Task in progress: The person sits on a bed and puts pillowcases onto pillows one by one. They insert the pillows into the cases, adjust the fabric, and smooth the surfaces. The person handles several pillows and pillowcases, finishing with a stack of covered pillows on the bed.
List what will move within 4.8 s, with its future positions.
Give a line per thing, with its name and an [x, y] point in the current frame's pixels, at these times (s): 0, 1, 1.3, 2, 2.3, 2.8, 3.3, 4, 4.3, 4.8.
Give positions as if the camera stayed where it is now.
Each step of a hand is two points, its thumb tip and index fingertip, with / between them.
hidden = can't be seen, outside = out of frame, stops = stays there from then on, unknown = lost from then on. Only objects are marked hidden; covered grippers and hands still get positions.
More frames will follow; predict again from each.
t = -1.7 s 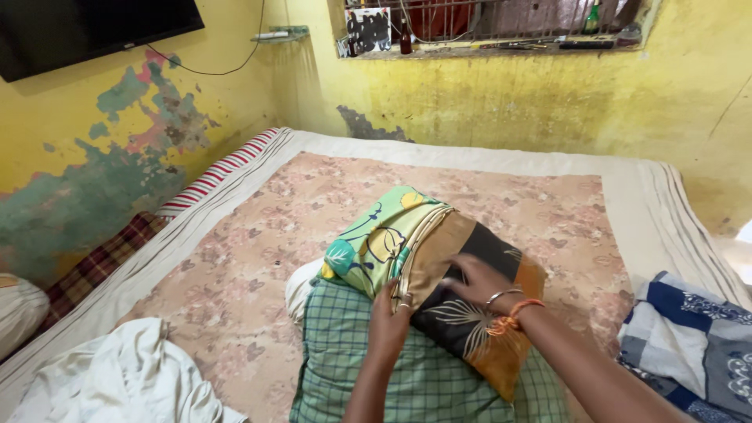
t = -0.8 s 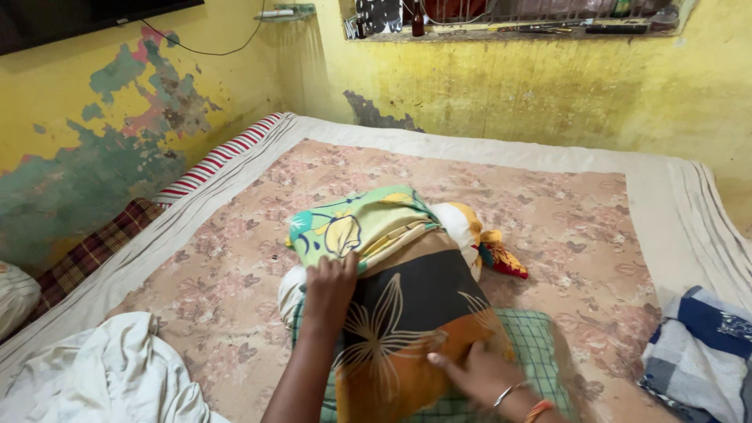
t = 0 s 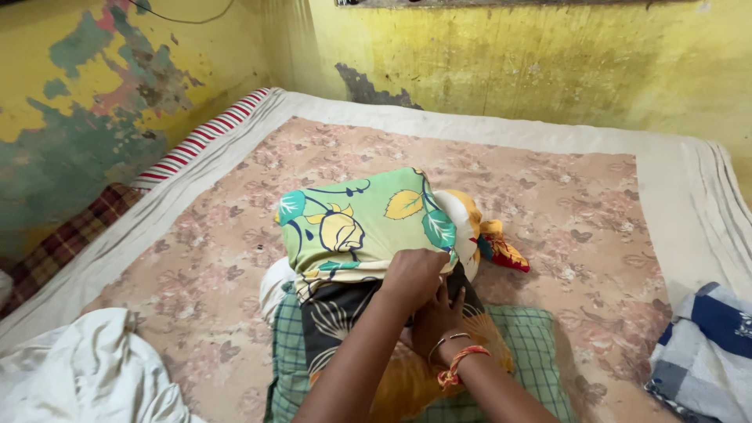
orange and black pillow: [394, 335] [388, 329] [390, 337] [385, 280] [387, 320] [388, 310] [380, 297] [387, 312] [395, 318] [415, 358]
green leaf-print pillowcase: [367, 227] [357, 235] [366, 244] [379, 193] [377, 227] [376, 219] [372, 212] [374, 231] [376, 236] [395, 262]
left hand: [433, 272]/[440, 264] [300, 308]/[298, 288] [291, 323]/[286, 314] [276, 254]/[286, 255] [290, 297]/[300, 301] [289, 289]/[297, 286] [282, 302]/[303, 284] [306, 322]/[307, 320] [346, 354]/[331, 338] [330, 369]/[326, 359]
right hand: [392, 328]/[410, 280] [454, 260]/[452, 238] [468, 267]/[465, 262] [475, 213]/[470, 222] [464, 270]/[455, 265] [458, 277]/[444, 278] [481, 255]/[471, 255] [466, 272]/[470, 272] [490, 268]/[493, 269] [527, 326]/[517, 292]

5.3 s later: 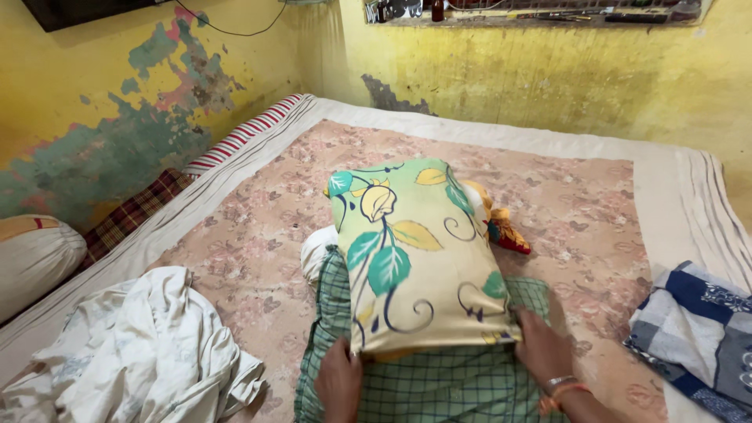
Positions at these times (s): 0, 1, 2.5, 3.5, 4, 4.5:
orange and black pillow: [405, 352] [395, 348] hidden hidden hidden [198, 366]
green leaf-print pillowcase: [414, 256] [408, 259] [407, 271] [402, 266] [274, 219] [225, 289]
green checked pillow: [441, 382] [441, 382] [441, 382] [441, 382] [441, 382] [445, 326]
left hand: [352, 353]/[347, 352] [336, 359]/[330, 345] [387, 221]/[374, 196] [353, 287]/[337, 299] [193, 265]/[169, 277] [345, 325]/[327, 309]
right hand: [524, 341]/[517, 313] [526, 331]/[520, 315] [431, 196]/[436, 175] [450, 255]/[462, 253] [323, 192]/[348, 180] [360, 297]/[363, 263]

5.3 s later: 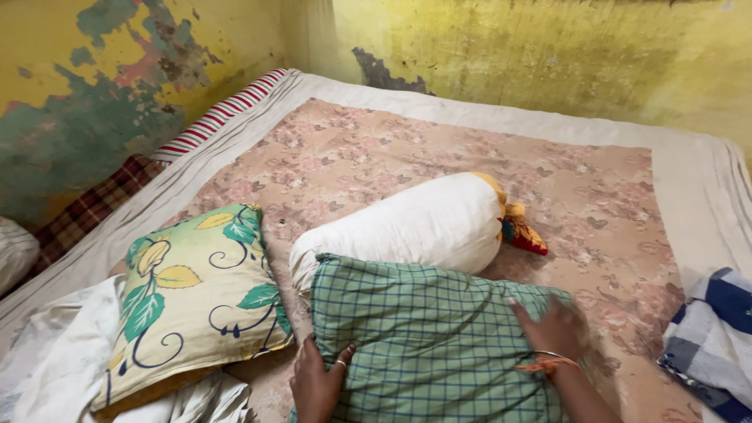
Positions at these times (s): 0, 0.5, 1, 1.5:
green checked pillow: [441, 347] [443, 353] [453, 314] [453, 314]
left hand: [351, 349]/[313, 338] [355, 359]/[319, 360] outside outside
right hand: [514, 305]/[555, 298] [515, 293]/[554, 276] [259, 374]/[263, 326] outside/[169, 398]

